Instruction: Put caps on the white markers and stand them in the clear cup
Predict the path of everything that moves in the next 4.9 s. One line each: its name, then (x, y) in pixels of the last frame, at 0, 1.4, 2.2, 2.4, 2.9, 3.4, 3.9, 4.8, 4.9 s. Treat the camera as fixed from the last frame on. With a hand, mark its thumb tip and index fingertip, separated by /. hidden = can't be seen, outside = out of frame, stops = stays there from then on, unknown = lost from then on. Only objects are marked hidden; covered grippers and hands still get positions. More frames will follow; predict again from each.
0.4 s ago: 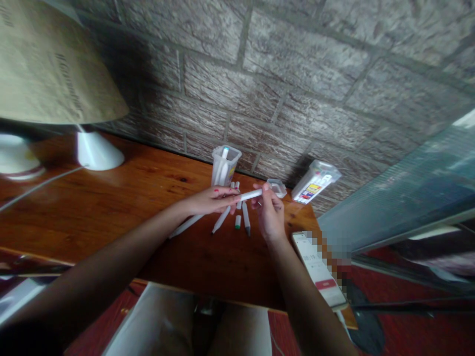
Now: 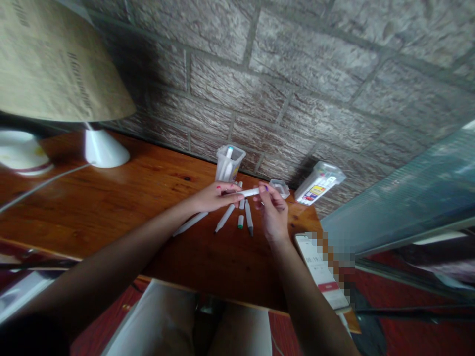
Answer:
white marker with purple ends: (240, 195) (243, 196) (267, 198) (273, 203) (276, 210) (274, 213) (266, 208) (267, 201) (265, 197)
left hand: (244, 199)/(244, 202) (243, 201)/(244, 197) (244, 198)/(242, 203) (244, 196)/(240, 202) (245, 198)/(241, 204) (244, 198)/(241, 205) (246, 209)/(243, 216) (245, 212)/(246, 210) (245, 205)/(244, 204)
right hand: (261, 189)/(259, 184) (252, 192)/(253, 195) (288, 184)/(270, 191) (311, 188)/(282, 207) (307, 192)/(287, 215) (308, 194)/(286, 216) (297, 187)/(281, 208) (300, 186)/(280, 196) (298, 185)/(279, 193)

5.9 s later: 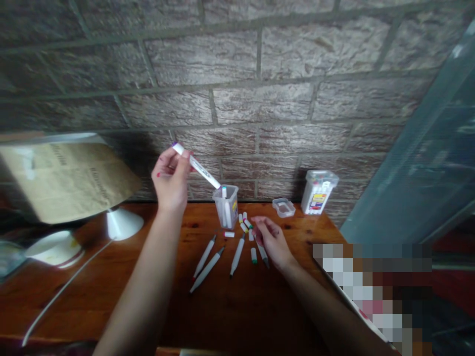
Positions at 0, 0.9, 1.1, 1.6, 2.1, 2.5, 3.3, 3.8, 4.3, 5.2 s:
white marker with purple ends: (197, 166) (224, 206) (223, 209) (224, 208) (224, 208) (224, 208) (224, 208) (224, 208) (224, 208) hidden
white marker with pink tips: (205, 256) (205, 256) (205, 256) (205, 256) (205, 256) (212, 257) (218, 249) (215, 251) (216, 248) (219, 242)
white cap with pink end: (229, 234) (229, 234) (229, 234) (229, 234) (229, 234) (225, 240) (226, 249) (226, 249) (232, 252) (241, 233)
left hand: (190, 156)/(184, 153) (222, 193)/(223, 189) (224, 187)/(221, 185) (220, 238)/(207, 244) (215, 252)/(203, 255) (218, 247)/(212, 253) (225, 240)/(219, 246) (224, 240)/(221, 245) (224, 239)/(222, 245) (227, 247)/(228, 237)
right hand: (256, 218)/(251, 222) (253, 220)/(252, 229) (252, 221)/(253, 231) (248, 229)/(248, 233) (232, 245)/(229, 241) (231, 248)/(222, 242) (240, 242)/(236, 238) (243, 242)/(236, 237) (236, 254)/(232, 250) (243, 238)/(244, 227)

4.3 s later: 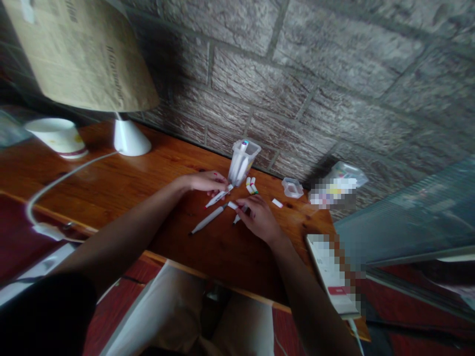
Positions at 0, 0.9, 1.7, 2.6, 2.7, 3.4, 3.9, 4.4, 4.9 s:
white marker with pink tips: (219, 197) (226, 192) (228, 188) (232, 190) (232, 191) (229, 191) (229, 192) (232, 194) (227, 194)
white cap with pink end: (233, 206) (252, 192) (274, 188) (262, 189) (263, 189) (261, 192) (255, 197) (257, 199) (256, 195)
left hand: (230, 192)/(226, 196) (234, 198)/(235, 191) (237, 189)/(237, 189) (234, 185)/(243, 180) (233, 184)/(242, 179) (232, 199)/(234, 188) (234, 194)/(238, 189) (239, 187)/(247, 190) (236, 194)/(240, 192)
right hand: (237, 208)/(233, 204) (253, 196)/(256, 188) (279, 182)/(277, 193) (264, 191)/(266, 187) (263, 192)/(266, 186) (257, 194)/(259, 189) (256, 194)/(258, 196) (256, 193)/(254, 194) (252, 195)/(252, 192)

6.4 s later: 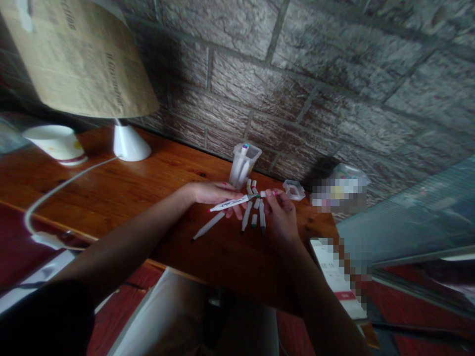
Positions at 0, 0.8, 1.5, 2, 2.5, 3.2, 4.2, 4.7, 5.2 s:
white marker with pink tips: (232, 203) (231, 206) (253, 199) (265, 204) (278, 211) (285, 212) (262, 211) (243, 178) (234, 173)
white cap with pink end: (265, 194) (255, 205) (272, 188) (270, 183) (292, 194) (301, 202) (278, 195) (251, 158) (232, 153)
left hand: (244, 197)/(246, 210) (242, 207)/(245, 211) (245, 203)/(247, 206) (246, 188)/(245, 190) (245, 186)/(243, 189) (240, 186)/(240, 189) (252, 196)/(247, 204) (245, 183)/(247, 185) (239, 181)/(239, 178)
right hand: (267, 192)/(267, 196) (244, 211)/(242, 205) (262, 196)/(258, 194) (270, 191)/(265, 191) (308, 186)/(288, 211) (306, 191)/(296, 215) (269, 191)/(263, 208) (262, 196)/(260, 188) unknown

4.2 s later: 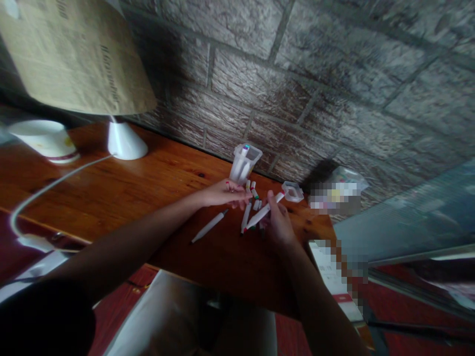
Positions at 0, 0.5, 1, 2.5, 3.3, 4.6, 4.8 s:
white marker with pink tips: (262, 213) (244, 179) (235, 174) (233, 170) (229, 170) (243, 187) (242, 188)
white cap with pink end: (279, 197) (252, 159) (233, 153) (227, 150) (218, 150) (227, 172) (226, 172)
white cap with pink end: (253, 185) (253, 185) hidden (248, 196) (250, 193) (259, 201) (259, 202)
left hand: (252, 197)/(247, 206) (245, 184)/(248, 186) (239, 182)/(239, 179) (233, 173)/(237, 170) (232, 174)/(236, 167) (240, 174)/(247, 175) (240, 170)/(243, 174)
right hand: (269, 193)/(263, 209) (262, 197)/(260, 189) unknown

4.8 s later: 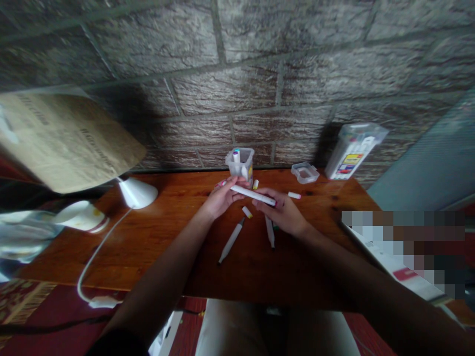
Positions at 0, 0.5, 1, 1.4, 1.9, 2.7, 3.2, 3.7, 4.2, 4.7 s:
white marker with pink tips: (247, 193) (257, 200) (250, 193) (242, 195) (241, 203) (249, 196) (255, 203) (256, 205) (253, 204) (254, 184)
white cap with pink end: (226, 185) (225, 187) (224, 188) (223, 190) (223, 195) hidden hidden hidden hidden hidden
white cap with pink end: (269, 201) (276, 207) (268, 199) (261, 200) (264, 202) (268, 204) (272, 208) (271, 208) (269, 209) (267, 201)
left hand: (238, 176)/(244, 179) (247, 184)/(243, 200) (240, 178)/(235, 189) (253, 194)/(253, 194) (256, 200)/(264, 186) (234, 179)/(248, 179) (254, 188)/(253, 199) (259, 191)/(258, 202) (257, 191)/(256, 198) (243, 178)/(249, 185)
right hand: (253, 203)/(250, 196) (252, 207)/(247, 198) (267, 197)/(251, 190) (261, 191)/(265, 208) (251, 211)/(249, 216) (254, 204)/(252, 205) (254, 208)/(251, 208) (252, 211)/(254, 212) (252, 209)/(255, 212) (267, 189)/(261, 191)

